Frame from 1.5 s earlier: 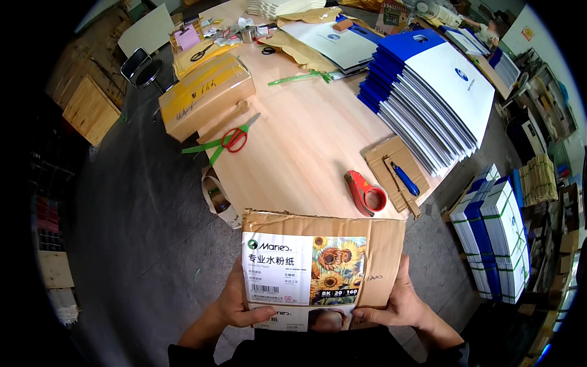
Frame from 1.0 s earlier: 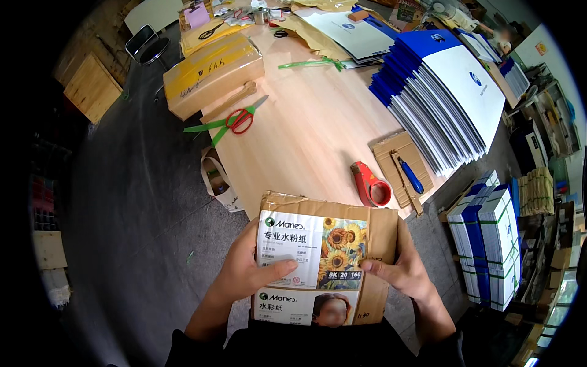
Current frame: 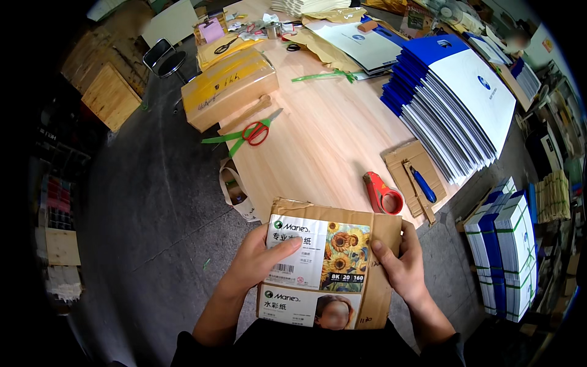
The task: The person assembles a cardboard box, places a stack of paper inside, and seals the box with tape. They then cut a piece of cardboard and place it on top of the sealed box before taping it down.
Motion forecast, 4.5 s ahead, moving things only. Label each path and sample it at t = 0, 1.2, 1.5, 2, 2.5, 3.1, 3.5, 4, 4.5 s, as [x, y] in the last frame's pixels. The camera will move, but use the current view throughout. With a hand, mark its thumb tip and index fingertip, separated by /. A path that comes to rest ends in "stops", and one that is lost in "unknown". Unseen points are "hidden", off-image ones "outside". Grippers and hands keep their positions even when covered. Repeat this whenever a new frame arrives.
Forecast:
cardboard box with sunflower label: [327, 266] [320, 279] [321, 284] [332, 285] [329, 290] [341, 292] [325, 284] [327, 281] [338, 283]
left hand: [298, 241]/[302, 232] [306, 263]/[308, 231] [317, 288]/[315, 250] [309, 274]/[316, 243] [296, 249]/[299, 238] [313, 246]/[304, 243] [304, 250]/[312, 241] [315, 248]/[319, 242] [301, 289]/[307, 254]
right hand: [376, 243]/[385, 222] [332, 295]/[353, 245] [328, 297]/[351, 256] [457, 224]/[415, 211] [298, 274]/[322, 207] [350, 289]/[328, 275] [357, 233]/[378, 255] [421, 200]/[415, 215] [365, 280]/[343, 279]

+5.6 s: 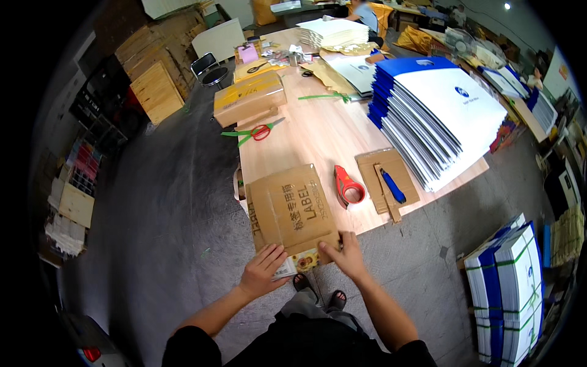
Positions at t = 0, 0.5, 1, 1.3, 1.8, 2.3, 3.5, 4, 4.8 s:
cardboard box with sunflower label: [292, 217] [294, 219] [286, 221] [283, 222] [281, 227] [256, 236] [244, 240] [248, 249] [279, 232]
red tape dispenser: [349, 187] [349, 187] [350, 185] [337, 161] [348, 208] [340, 167] [223, 182] [227, 201] [295, 199]
left hand: [286, 277]/[285, 255] [298, 259]/[256, 246] [298, 253]/[262, 250] [303, 246]/[263, 249] [282, 250]/[249, 236] [295, 240]/[262, 229] [278, 238]/[268, 226] [282, 237]/[266, 226] [287, 241]/[254, 232]
right hand: [321, 247]/[338, 238] [301, 276]/[315, 270] [353, 209]/[353, 200] [341, 175]/[341, 173] [347, 213]/[349, 209] [346, 163]/[351, 149] [190, 170]/[208, 171] [201, 202]/[224, 198] [299, 193]/[301, 197]

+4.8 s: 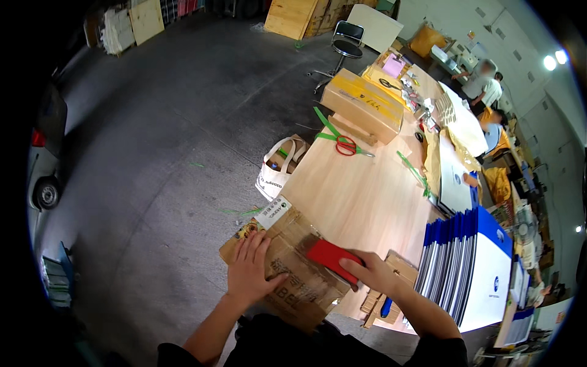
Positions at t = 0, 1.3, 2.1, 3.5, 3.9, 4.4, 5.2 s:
cardboard box with sunflower label: [289, 266] [281, 274] [247, 270] [290, 290] [289, 276] [287, 279] [279, 264]
red tape dispenser: [332, 259] [338, 301] [251, 247] [252, 299] [345, 316] [349, 325] [387, 323]
left hand: [285, 274]/[266, 239] [306, 264]/[315, 282] [252, 231]/[250, 240] [260, 301]/[220, 275] [258, 300]/[223, 273] [285, 289]/[262, 265] [306, 324]/[305, 319]
right hand: [341, 261]/[335, 256] [362, 317]/[355, 296] [255, 239]/[265, 231] [259, 294]/[256, 290] [354, 321]/[346, 303] [365, 333]/[358, 314] [400, 327]/[392, 320]

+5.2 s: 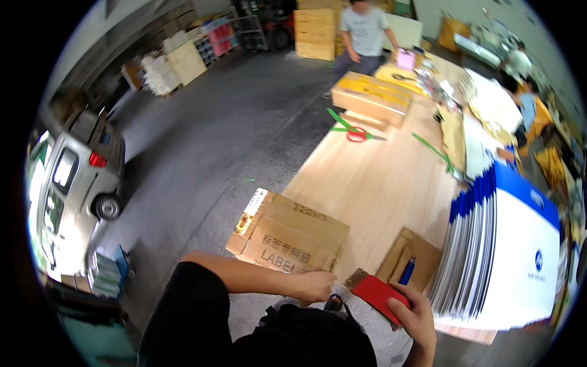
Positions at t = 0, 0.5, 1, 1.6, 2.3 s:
cardboard box with sunflower label: [290, 235] [305, 245] [300, 243] [275, 209] [314, 217]
red tape dispenser: [378, 295] [386, 265] [338, 196] [322, 257] [332, 319]
left hand: [311, 298]/[312, 295] [272, 249]/[254, 225] [252, 259]/[268, 260] [285, 168]/[287, 172] [267, 232]/[316, 253]
right hand: [391, 299]/[389, 294] [404, 265]/[399, 261] [333, 208]/[343, 188] [321, 264]/[340, 260] [323, 326]/[336, 329]

